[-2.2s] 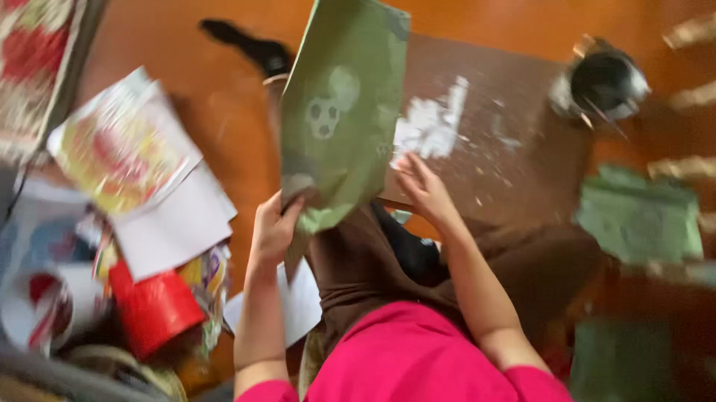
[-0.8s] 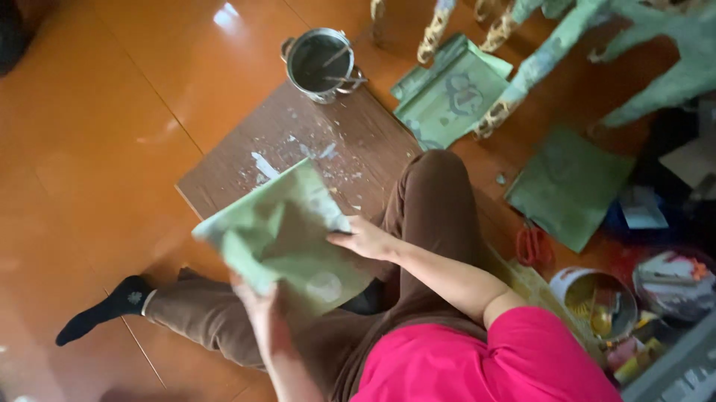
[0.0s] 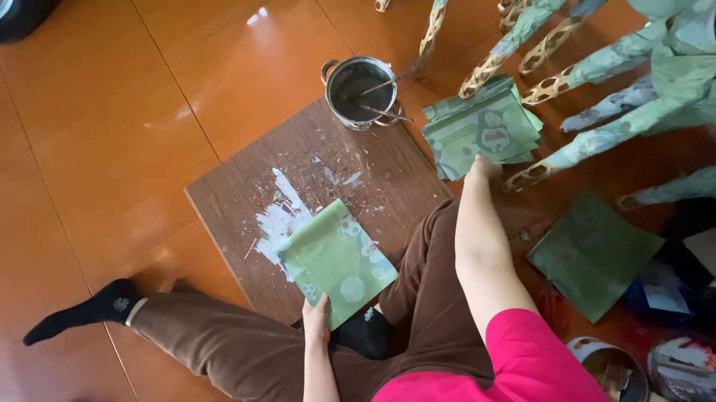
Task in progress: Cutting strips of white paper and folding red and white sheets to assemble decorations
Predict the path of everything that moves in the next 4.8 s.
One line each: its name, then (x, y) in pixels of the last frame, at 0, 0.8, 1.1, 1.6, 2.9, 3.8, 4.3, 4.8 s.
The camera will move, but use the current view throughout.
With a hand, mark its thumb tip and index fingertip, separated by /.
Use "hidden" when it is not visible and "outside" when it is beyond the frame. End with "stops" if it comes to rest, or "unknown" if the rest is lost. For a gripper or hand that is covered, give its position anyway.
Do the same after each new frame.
folded green patterned paper: (337, 261) (337, 263) (336, 247) (304, 270) hidden hidden hidden hidden
stack of green printed sheets: (483, 130) (482, 137) (437, 151) (337, 259) (474, 220) (548, 276) hidden hidden
left hand: (323, 295)/(321, 289) (325, 295)/(316, 283) (324, 274)/(311, 268) (308, 277)/(315, 274) (309, 285)/(311, 290) (275, 347)/(261, 340) outside outside
right hand: (480, 157)/(490, 159) (472, 156)/(477, 147) (440, 172)/(443, 165) (367, 259)/(369, 237) (495, 242)/(497, 248) (383, 251)/(374, 243) (349, 300)/(345, 298) (362, 287)/(362, 284)

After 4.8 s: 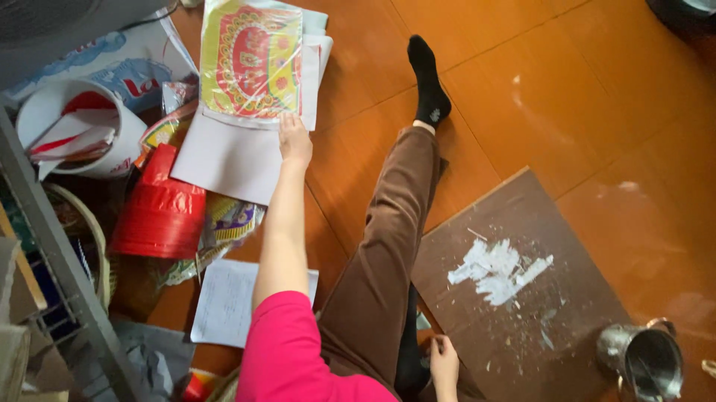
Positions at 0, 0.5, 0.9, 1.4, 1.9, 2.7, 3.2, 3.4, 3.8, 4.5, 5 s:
yellow and red decoration packet: (253, 61) (265, 59) (313, 234) (284, 269) stops
large folded stack of red-and-white paper: (233, 145) (233, 145) (233, 145) (233, 145) (257, 140) (287, 64) (456, 104) (518, 230) (447, 314) (532, 329) (540, 304)
small white paper sheet: hidden (303, 88) (303, 88) (303, 88) (303, 88) (258, 59) (286, 56) stops
left hand: (302, 127)/(296, 116) (277, 98)/(282, 99) (304, 248)/(305, 239) (276, 234)/(275, 237) (293, 165)/(294, 152) (261, 99)/(272, 95) (346, 144)/(365, 146) (380, 222)/(409, 222) (373, 288)/(387, 285) (421, 315)/(433, 307) (460, 318)/(475, 307)
right hand: (433, 341)/(432, 339) (441, 346)/(441, 347) (445, 331)/(446, 329) (438, 330)/(435, 330) (435, 336)/(432, 336) (433, 327)/(428, 327) (436, 317)/(429, 312) (458, 329)/(438, 293) (453, 348)/(452, 331) (516, 356)/(522, 334) (501, 364)/(506, 364)

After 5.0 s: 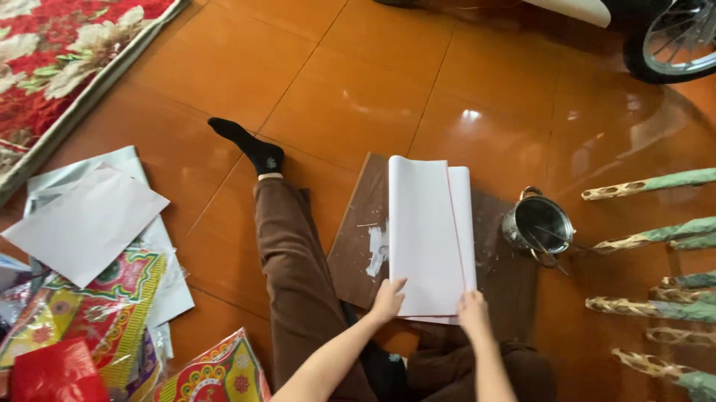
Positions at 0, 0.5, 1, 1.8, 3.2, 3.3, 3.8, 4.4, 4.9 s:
large folded stack of red-and-white paper: (431, 238) (431, 240) (426, 235) (427, 227) (406, 218) (408, 219) (409, 216) (407, 223) (408, 229)
left hand: (402, 294)/(407, 277) (378, 304)/(385, 307) (375, 311)/(370, 310) (372, 318)/(367, 317) (347, 236)/(334, 237) (349, 240)/(338, 236) (355, 241)/(339, 235) (346, 243)/(340, 240) (350, 250)/(338, 243)
right hand: (459, 301)/(463, 298) (460, 294)/(463, 292) (455, 287)/(463, 284) (463, 287)/(458, 287) (476, 363)/(466, 368) (476, 367)/(468, 375) (352, 278)/(353, 274) (358, 277)/(356, 261) (356, 276)/(360, 272)

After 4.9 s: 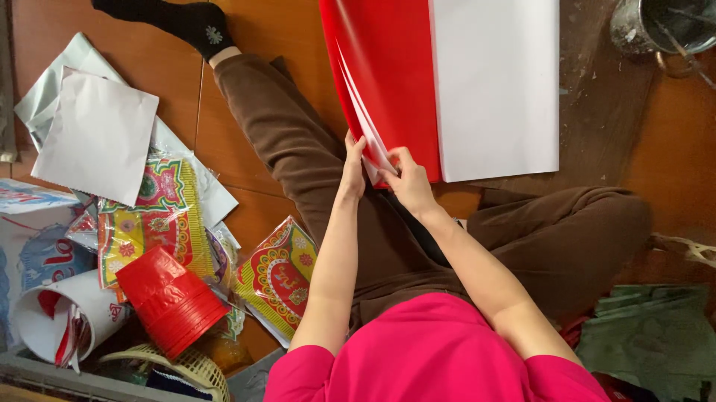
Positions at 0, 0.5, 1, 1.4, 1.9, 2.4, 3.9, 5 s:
large folded stack of red-and-white paper: (441, 87) (439, 91) (439, 90) (441, 85) (427, 66) (421, 75) (484, 77) (451, 63)
folded batch of red-and-white sheets: hidden hidden hidden hidden (487, 60) (501, 62) (426, 71) (182, 150)
left hand: (365, 137)/(352, 124) (363, 136)/(351, 125) (361, 137)/(352, 126) (359, 141)/(346, 128) (430, 147)/(421, 134) (475, 147)/(470, 147) (380, 121)/(376, 134) (288, 169)/(292, 186)
right hand: (379, 172)/(383, 164) (375, 175)/(376, 162) (372, 177)/(371, 175) (381, 167)/(389, 175) (529, 156)/(536, 159) (522, 169)/(558, 140) (548, 165)/(557, 148) (572, 157)/(588, 133)

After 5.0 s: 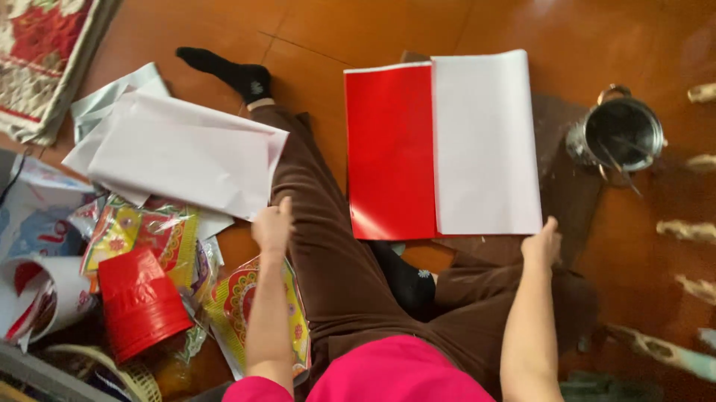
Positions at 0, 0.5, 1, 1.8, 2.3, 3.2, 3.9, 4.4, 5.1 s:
large folded stack of red-and-white paper: (439, 147) (446, 146) (442, 170) (447, 178) (447, 178) (444, 175) (443, 161) (422, 151) (408, 150)
folded batch of red-and-white sheets: hidden hidden hidden hidden hidden hidden (429, 160) (467, 148) (458, 135)
left hand: (289, 201)/(289, 218) (369, 187)/(348, 178) (377, 185)/(373, 187) (378, 185)/(378, 183) (378, 183)/(380, 183) (375, 182)/(377, 180) (368, 192)/(362, 179) (446, 227)/(436, 227) (429, 189)/(431, 196)
right hand: (534, 238)/(546, 220) outside (389, 246)/(393, 248) (392, 238)/(391, 223) (391, 241)/(390, 237) (387, 241)/(393, 233) (466, 221)/(472, 228) (511, 226)/(518, 228) (528, 222)/(527, 212)

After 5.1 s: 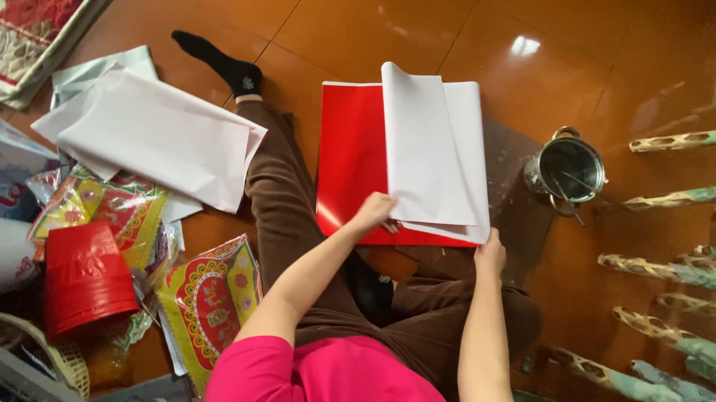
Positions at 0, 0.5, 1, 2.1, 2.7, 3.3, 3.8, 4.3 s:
large folded stack of red-and-white paper: (380, 162) (439, 170) (421, 184) (411, 174) (417, 173) (439, 176) (442, 177) (467, 119)
folded batch of red-and-white sheets: (427, 151) (383, 162) (237, 138) (193, 169) stops
left hand: (396, 199)/(397, 207) (352, 197)/(350, 190) (201, 216)/(204, 215) (304, 196)/(295, 188) (341, 194)/(335, 190) (462, 214)/(459, 213) (400, 203)/(386, 187) (392, 210)/(391, 204)
right hand: (485, 242)/(485, 233) (496, 245)/(498, 238) (469, 261)/(495, 238) (477, 235)/(488, 240) (490, 252)/(496, 242) (460, 235)/(458, 234) (451, 256)/(458, 232) (452, 230)/(460, 225)

